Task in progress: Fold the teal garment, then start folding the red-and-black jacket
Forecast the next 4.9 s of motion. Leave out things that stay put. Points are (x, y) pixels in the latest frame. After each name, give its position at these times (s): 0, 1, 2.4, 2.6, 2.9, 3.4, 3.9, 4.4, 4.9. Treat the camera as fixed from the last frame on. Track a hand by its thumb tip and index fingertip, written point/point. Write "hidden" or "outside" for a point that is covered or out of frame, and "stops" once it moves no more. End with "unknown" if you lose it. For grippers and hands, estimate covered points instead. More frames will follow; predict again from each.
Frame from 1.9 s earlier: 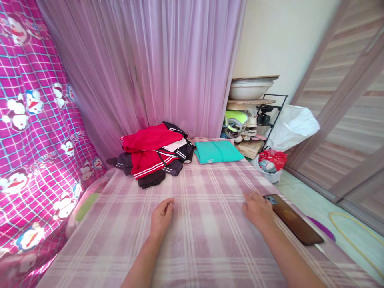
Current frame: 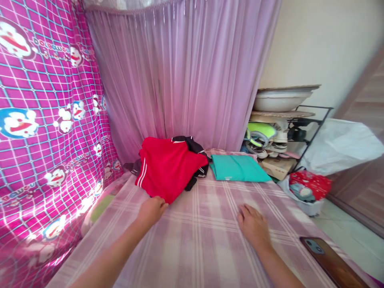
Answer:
red-and-black zip jacket: (169, 168) (176, 177) (175, 215) (173, 218) (176, 226) (178, 228) (181, 225) (182, 226) (182, 228)
left hand: (166, 204)/(163, 210) (160, 166)/(160, 166) (161, 202)/(160, 204) (155, 203)/(156, 206) (137, 200)/(138, 202) (160, 199)/(154, 189) (158, 202)/(156, 195) (153, 200)/(150, 199) (146, 198)/(143, 199)
right hand: (242, 213)/(239, 207) (242, 213)/(240, 208) (216, 210)/(217, 207) (205, 217)/(205, 217) (230, 240)/(230, 246) (214, 198)/(221, 183) (269, 240)/(264, 247) (233, 202)/(239, 188) (289, 239)/(287, 232)

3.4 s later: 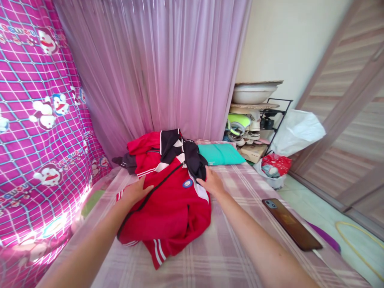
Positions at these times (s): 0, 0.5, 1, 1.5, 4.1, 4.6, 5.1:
red-and-black zip jacket: (169, 206) (172, 204) (173, 205) (172, 206) (188, 178) (184, 176) (184, 187)
left hand: (151, 186)/(145, 178) (150, 189)/(147, 183) (145, 187)/(142, 188) (139, 185)/(135, 188) (149, 198)/(150, 201) (123, 189)/(122, 193) (134, 209)/(132, 205)
right hand: (199, 180)/(205, 167) (240, 205)/(237, 210) (214, 181)/(220, 170) (254, 201)/(253, 197) (240, 219)/(238, 204) (258, 206)/(248, 203) (242, 201)/(244, 193)

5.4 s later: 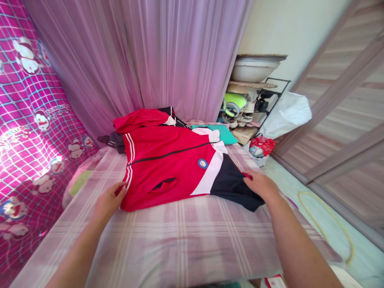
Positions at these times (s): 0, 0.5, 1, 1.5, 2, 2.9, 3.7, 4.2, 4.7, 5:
left hand: (126, 188)/(127, 184) (126, 181)/(124, 178) (134, 184)/(133, 179) (157, 183)/(158, 182) (155, 183)/(156, 181) (171, 197)/(169, 188) (159, 204)/(156, 197) (159, 206)/(159, 200) (160, 208)/(161, 201) (160, 197)/(161, 192)
right hand: (245, 178)/(243, 174) (239, 169)/(243, 169) (231, 168)/(228, 161) (159, 208)/(159, 193) (166, 202)/(165, 193) (198, 197)/(197, 199) (178, 194)/(178, 187) (177, 193)/(180, 189) (180, 191)/(182, 190) (180, 191)/(180, 191)

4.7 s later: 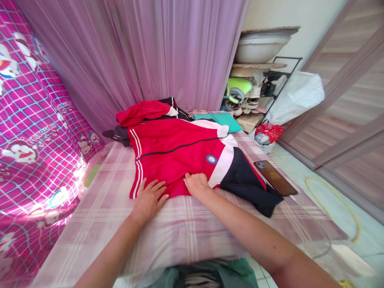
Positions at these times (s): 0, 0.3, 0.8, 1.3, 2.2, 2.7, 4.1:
left hand: (167, 195)/(168, 189) (166, 185)/(167, 181) (159, 175)/(161, 173) (140, 174)/(138, 171) (165, 190)/(167, 188) (165, 190)/(165, 188) (158, 179)/(158, 181)
right hand: (185, 179)/(187, 179) (185, 179)/(185, 180) (179, 182)/(179, 171) (178, 174)/(175, 169) (162, 169)/(164, 163) (167, 164)/(163, 158) (178, 160)/(174, 152)

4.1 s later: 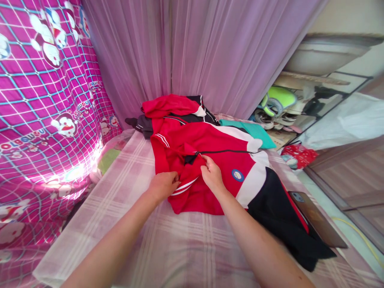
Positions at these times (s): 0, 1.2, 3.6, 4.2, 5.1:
red-and-black zip jacket: (215, 164) (215, 165) (198, 167) (199, 169) (199, 164)
left hand: (178, 182)/(176, 184) (174, 183)/(182, 178) (153, 137)/(148, 125) (169, 182)/(170, 168) (156, 119)/(155, 116)
right hand: (203, 167)/(199, 156) (201, 168)/(197, 157) (154, 198)/(151, 188) (270, 177)/(268, 171) (237, 131)/(238, 132)

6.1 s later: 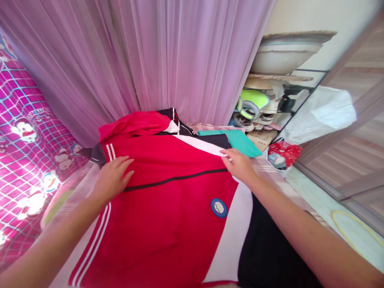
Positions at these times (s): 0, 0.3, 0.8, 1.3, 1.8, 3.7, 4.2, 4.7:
left hand: (133, 173)/(134, 162) (137, 220)/(141, 202) (108, 269)/(117, 241) outside/(116, 262) outside/(115, 261) outside/(115, 264) outside/(117, 262) outside/(101, 283)
right hand: (222, 158)/(217, 152) (210, 199)/(204, 185) (235, 230)/(226, 218) (305, 263)/(319, 270) outside (174, 177)/(180, 160) (364, 200)/(355, 186) unknown

